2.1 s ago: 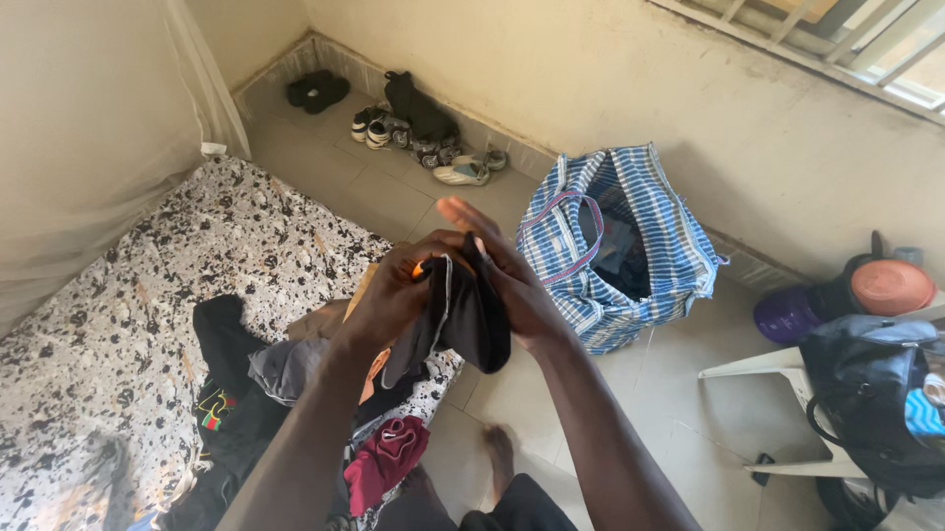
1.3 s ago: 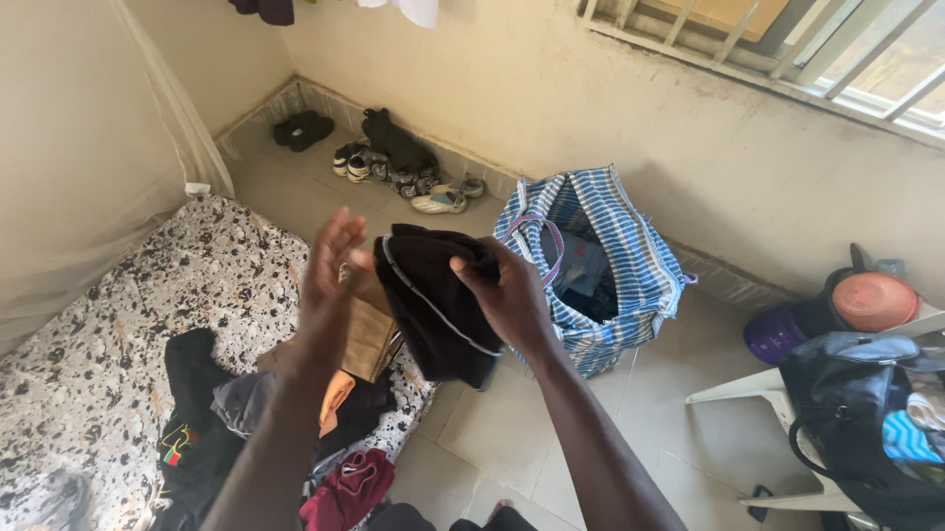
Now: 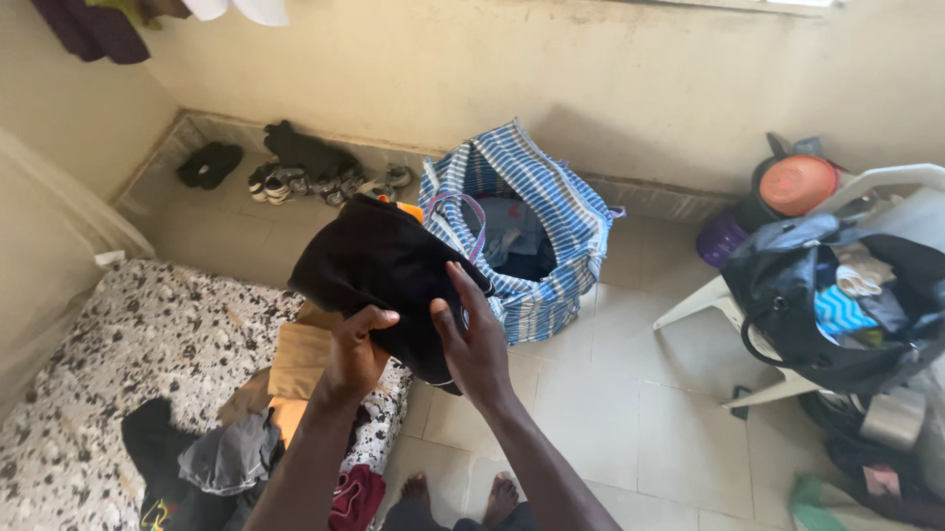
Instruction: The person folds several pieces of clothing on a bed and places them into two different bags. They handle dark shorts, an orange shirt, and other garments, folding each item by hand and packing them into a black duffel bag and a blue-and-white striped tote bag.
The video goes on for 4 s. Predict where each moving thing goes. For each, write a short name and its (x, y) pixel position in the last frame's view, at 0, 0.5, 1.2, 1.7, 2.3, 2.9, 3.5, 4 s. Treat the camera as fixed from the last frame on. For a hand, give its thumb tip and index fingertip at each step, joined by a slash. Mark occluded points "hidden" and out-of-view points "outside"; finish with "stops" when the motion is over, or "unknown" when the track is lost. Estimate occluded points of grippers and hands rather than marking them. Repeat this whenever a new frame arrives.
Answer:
black shorts with white piping: (387, 283) (457, 296) (380, 290) (454, 310) (549, 350) (685, 386) (694, 347) (738, 301)
left hand: (390, 315)/(407, 296) (463, 319)/(454, 267) (321, 283)/(374, 268) (407, 287)/(461, 283) (508, 324)/(559, 314) (611, 348)/(653, 352) (656, 300)/(695, 331) (741, 272)/(746, 281)
right hand: (435, 302)/(456, 260) (500, 288)/(466, 254) (386, 336)/(394, 307) (459, 344)/(462, 322) (583, 355)/(625, 328) (605, 379)/(688, 363) (741, 336)/(724, 325) (759, 299)/(765, 304)

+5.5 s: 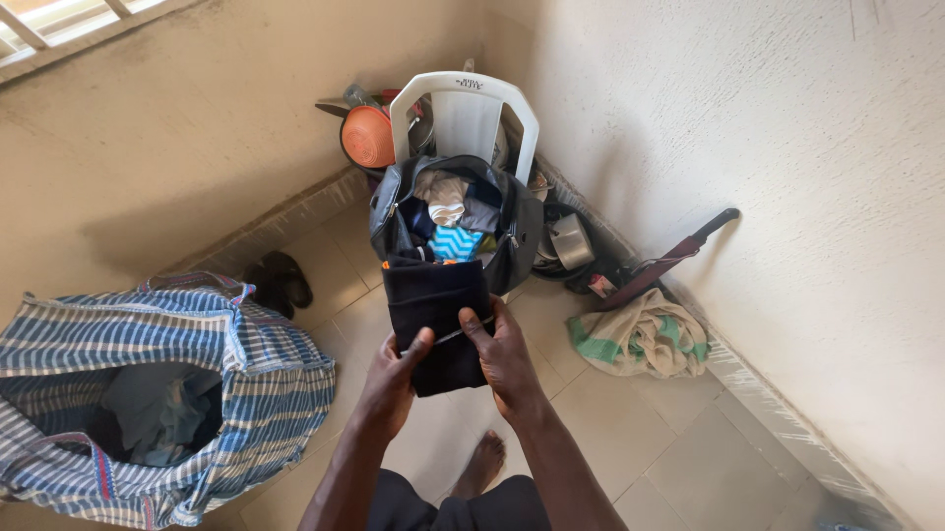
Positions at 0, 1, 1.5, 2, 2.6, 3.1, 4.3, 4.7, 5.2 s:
black shorts with white piping: (440, 322) (489, 251) (461, 233) (452, 249) (427, 251) (427, 260) hidden hidden hidden
left hand: (425, 332)/(433, 323) (419, 272)/(424, 269) (415, 261)/(411, 272) (417, 259)/(411, 266) (413, 258)/(413, 270) (414, 257)/(414, 270) (399, 258)/(412, 259) (379, 299)/(393, 291) (376, 373)/(380, 356)
right hand: (464, 310)/(460, 297) (499, 254)/(508, 247) (471, 239)/(484, 226) (467, 261)/(477, 245) (435, 257)/(436, 238) (434, 264)/(430, 253) (456, 241)/(432, 252) (451, 265)/(427, 271) (432, 319)/(406, 326)

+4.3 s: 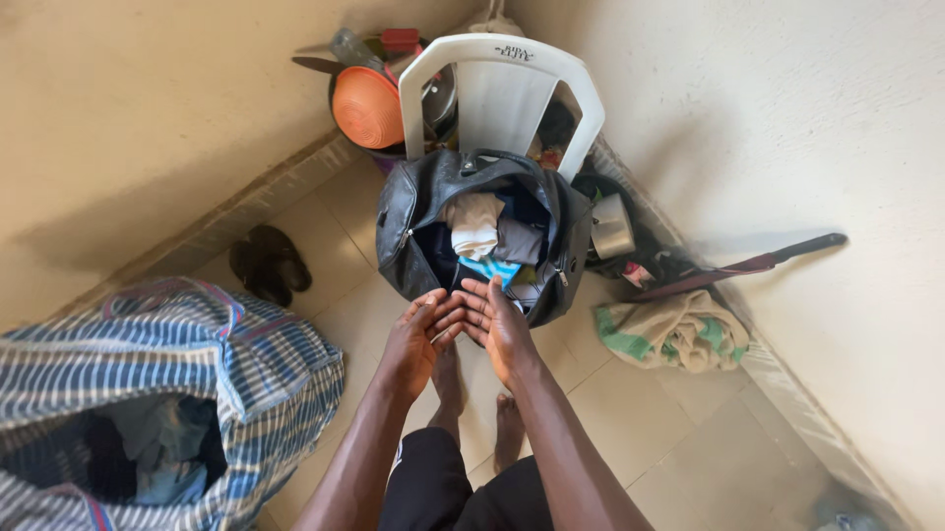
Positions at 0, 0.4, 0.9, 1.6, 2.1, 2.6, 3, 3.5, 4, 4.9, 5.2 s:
left hand: (429, 297)/(443, 294) (415, 365)/(427, 346) (417, 466)/(418, 433) outside outside outside outside outside outside outside outside
right hand: (499, 278)/(466, 283) (501, 321)/(466, 319) (486, 403)/(451, 403) outside outside outside outside outside outside outside outside

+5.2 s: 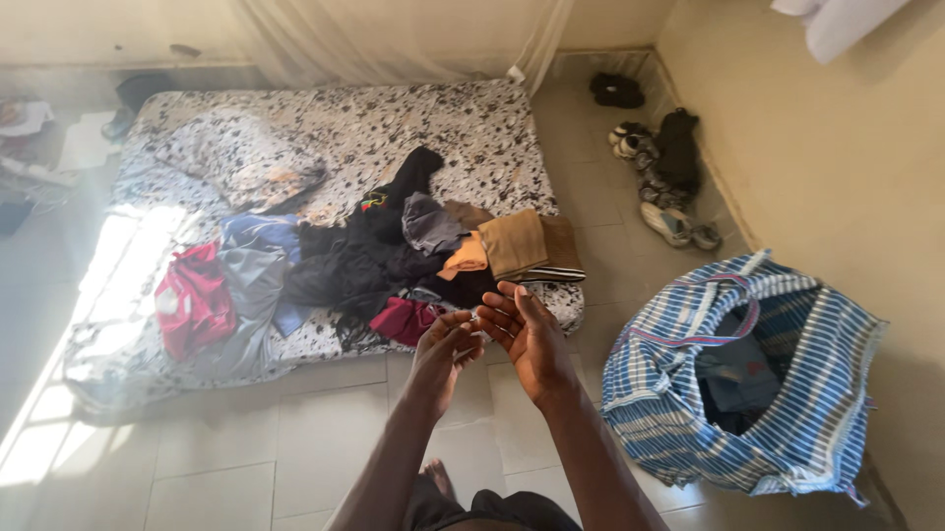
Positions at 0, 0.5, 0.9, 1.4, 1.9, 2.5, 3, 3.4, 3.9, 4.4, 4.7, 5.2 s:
folded orange shirt: (465, 257) (465, 257) (465, 257) (465, 257) (465, 257) (465, 257) (465, 257) (465, 257) (465, 257) (453, 259) (450, 245) (462, 186)
left hand: (466, 324)/(467, 317) (415, 288)/(419, 283) (429, 240)/(430, 238) (440, 212)/(440, 211) (420, 201)/(425, 200) (387, 174)/(395, 174) (422, 173)/(424, 177) (447, 186)/(447, 190) (442, 213)/(443, 216) (434, 227)/(434, 231) (434, 225)/(435, 230) (431, 193)/(428, 199)
right hand: (525, 292)/(502, 286) (458, 275)/(443, 276) (459, 217)/(445, 221) (466, 185)/(452, 190) (448, 178)/(436, 182) (429, 169)/(423, 170) (485, 201)/(479, 203) (491, 238)/(485, 239) (468, 272)/(466, 280) (453, 265)/(450, 273) (450, 253)/(449, 255) (462, 200)/(459, 202)

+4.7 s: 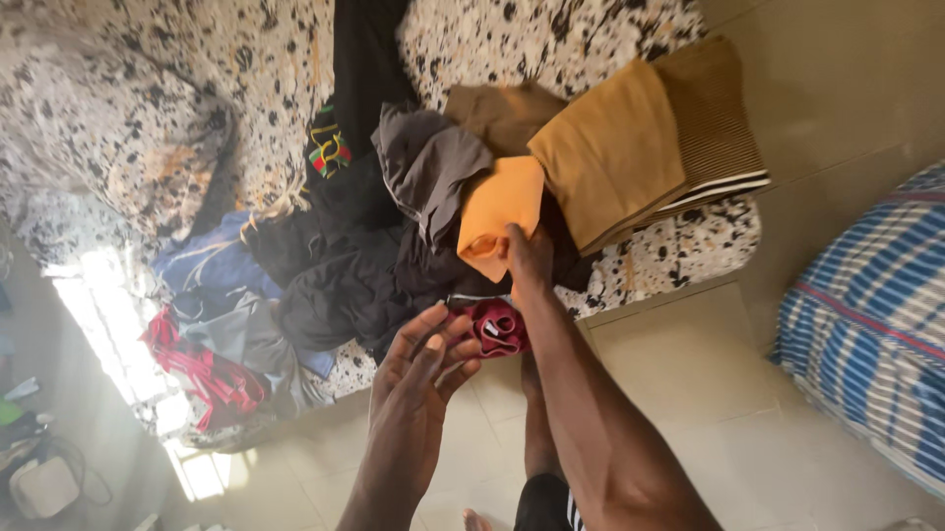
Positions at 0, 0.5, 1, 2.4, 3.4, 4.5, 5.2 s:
folded orange shirt: (501, 214) (448, 282) hidden hidden hidden hidden hidden
left hand: (432, 339)/(444, 311) (343, 428)/(364, 367) outside/(93, 411) unknown
right hand: (508, 224)/(506, 221) (481, 268)/(475, 265) outside unknown

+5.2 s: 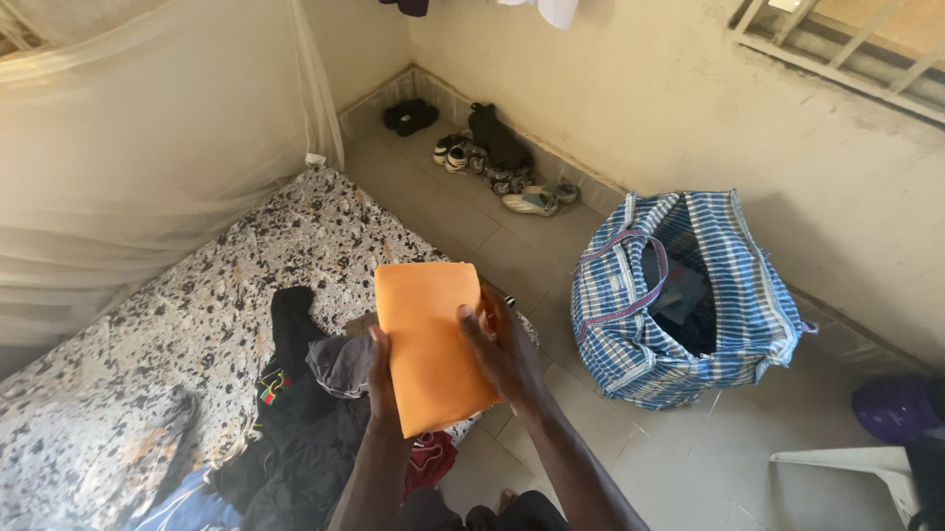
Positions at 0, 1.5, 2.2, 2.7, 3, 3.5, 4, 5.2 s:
folded orange shirt: (436, 345) (551, 346) (676, 398) (773, 431) (804, 431) (923, 386) (943, 379) outside
left hand: (372, 332)/(424, 311) (509, 369)/(512, 328) (648, 414)/(631, 379) (748, 443)/(733, 409) (779, 434)/(761, 408) (869, 363)/(862, 364) (884, 353)/(876, 355) outside/(937, 404)
right hand: (461, 310)/(483, 284) (628, 346)/(608, 325) (754, 411)/(732, 376) (841, 451)/(805, 435) (878, 463)/(837, 446) outside outside outside

